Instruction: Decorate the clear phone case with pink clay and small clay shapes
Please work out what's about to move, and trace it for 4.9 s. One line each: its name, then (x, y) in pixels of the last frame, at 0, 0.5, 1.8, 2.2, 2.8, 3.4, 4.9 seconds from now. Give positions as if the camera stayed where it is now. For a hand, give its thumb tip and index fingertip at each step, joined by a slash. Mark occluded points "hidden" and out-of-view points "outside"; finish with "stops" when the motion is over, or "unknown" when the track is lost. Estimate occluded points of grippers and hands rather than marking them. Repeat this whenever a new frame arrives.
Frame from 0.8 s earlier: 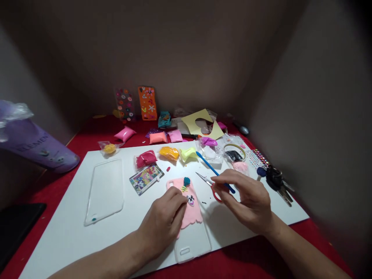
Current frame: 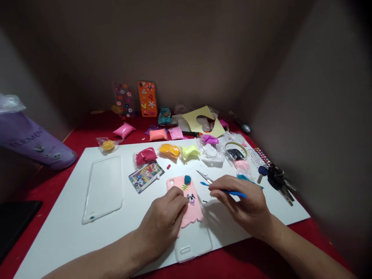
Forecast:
blue sculpting tool: (223, 190) (217, 207) (213, 206) (212, 204) (212, 205) (213, 206) (214, 206)
left hand: (185, 205)/(190, 212) (189, 212)/(189, 219) (189, 212)/(188, 219) (189, 211)/(188, 219) (188, 211)/(187, 220) stops
right hand: (215, 193)/(211, 192) (208, 205)/(208, 209) (206, 204)/(205, 208) stops

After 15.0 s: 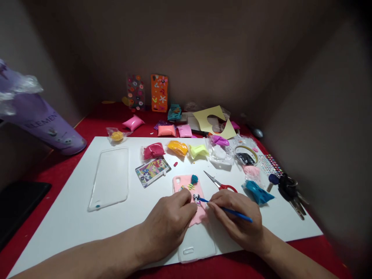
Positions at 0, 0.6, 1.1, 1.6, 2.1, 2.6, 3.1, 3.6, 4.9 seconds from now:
blue sculpting tool: (224, 208) (222, 209) (223, 209) (223, 209) (233, 209) (245, 201) (240, 207) (230, 204) (242, 197)
clear phone case with pink clay: (193, 216) (193, 216) (193, 216) (193, 216) (193, 216) (193, 216) (193, 216) (193, 216) (189, 202)
left hand: (190, 210)/(191, 220) (190, 210)/(190, 219) (191, 210)/(191, 220) (191, 210)/(191, 219) (192, 211)/(193, 219) (187, 196)/(200, 190) (182, 192)/(193, 190) (185, 186)/(182, 177) (189, 194)/(185, 179)
right hand: (215, 205)/(214, 210) (214, 207)/(212, 211) (213, 206)/(211, 211) (214, 205)/(211, 210) (221, 202)/(220, 208) (232, 198)/(229, 198) (227, 205)/(227, 207) (219, 199)/(221, 205) (228, 190)/(223, 193)

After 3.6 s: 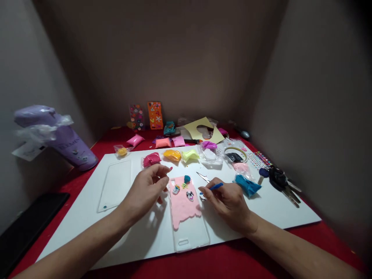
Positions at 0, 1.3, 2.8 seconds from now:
blue sculpting tool: (210, 190) (218, 181) (197, 204)
clear phone case with pink clay: (188, 212) (182, 198) (184, 199)
left hand: (172, 178)/(171, 173) (174, 183)/(173, 174) (172, 188)/(172, 178)
right hand: (203, 188)/(206, 195) (208, 179)/(207, 183) unknown

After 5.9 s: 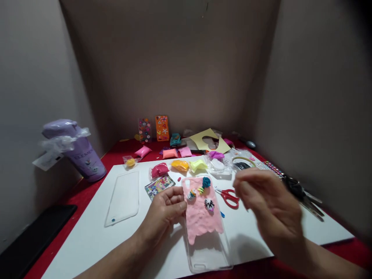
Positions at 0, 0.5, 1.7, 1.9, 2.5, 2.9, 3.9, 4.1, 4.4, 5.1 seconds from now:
clear phone case with pink clay: (205, 221) (205, 215) (213, 210) stops
colorful cartoon picture card: (159, 187) (159, 187) (163, 187) (166, 190) (170, 193) (170, 196) (159, 168) (161, 172) (161, 173) (169, 197)
left hand: (194, 203)/(192, 193) (192, 196)/(191, 188) (157, 197)/(156, 188) (159, 202)/(161, 187) (156, 201)/(167, 180) (157, 198)/(164, 183) (153, 171)/(148, 163) (153, 173)/(150, 165) (151, 177)/(153, 168) (157, 175)/(158, 172)
right hand: (241, 187)/(235, 183) (216, 196)/(213, 202) (221, 191)/(223, 195) (222, 193)/(223, 196) (222, 194)/(223, 195) (222, 196)/(223, 194) (220, 193)/(222, 196) (221, 193)/(221, 193) (220, 193)/(220, 194) (220, 192)/(222, 197)

